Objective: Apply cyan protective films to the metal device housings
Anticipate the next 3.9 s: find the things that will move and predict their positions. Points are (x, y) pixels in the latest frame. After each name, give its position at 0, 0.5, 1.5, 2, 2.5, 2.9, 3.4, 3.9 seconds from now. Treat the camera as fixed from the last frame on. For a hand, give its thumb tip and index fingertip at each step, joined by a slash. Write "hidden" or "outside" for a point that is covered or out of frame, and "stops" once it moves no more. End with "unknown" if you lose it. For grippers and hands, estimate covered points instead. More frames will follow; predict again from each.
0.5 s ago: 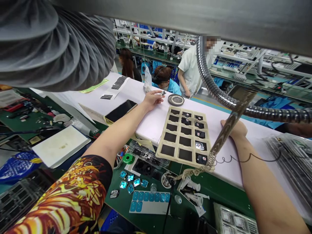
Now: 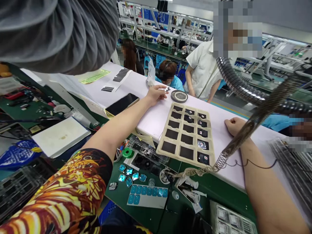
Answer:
small circuit board: (166, 89) (168, 90) (236, 77) stops
left hand: (167, 93)/(166, 88) (169, 94)/(167, 88) (169, 91)/(165, 89) (172, 90)/(166, 91) (170, 94)/(158, 93) stops

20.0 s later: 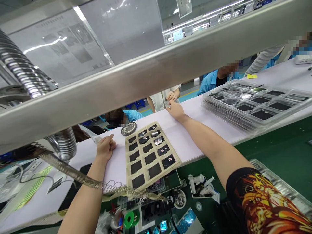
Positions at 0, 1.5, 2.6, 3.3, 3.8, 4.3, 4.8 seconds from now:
right hand: (167, 107)/(169, 105) (166, 110)/(165, 109) (170, 114)/(171, 112) unknown

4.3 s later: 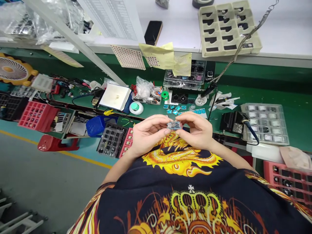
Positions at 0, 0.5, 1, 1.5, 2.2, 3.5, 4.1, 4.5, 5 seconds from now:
left hand: (170, 132)/(170, 122) (174, 135)/(174, 123) (173, 136)/(174, 125) (174, 135)/(175, 125) stops
right hand: (175, 131)/(175, 120) (176, 134)/(179, 124) (175, 136)/(178, 124) (177, 135)/(178, 124) (177, 137)/(179, 125) stops

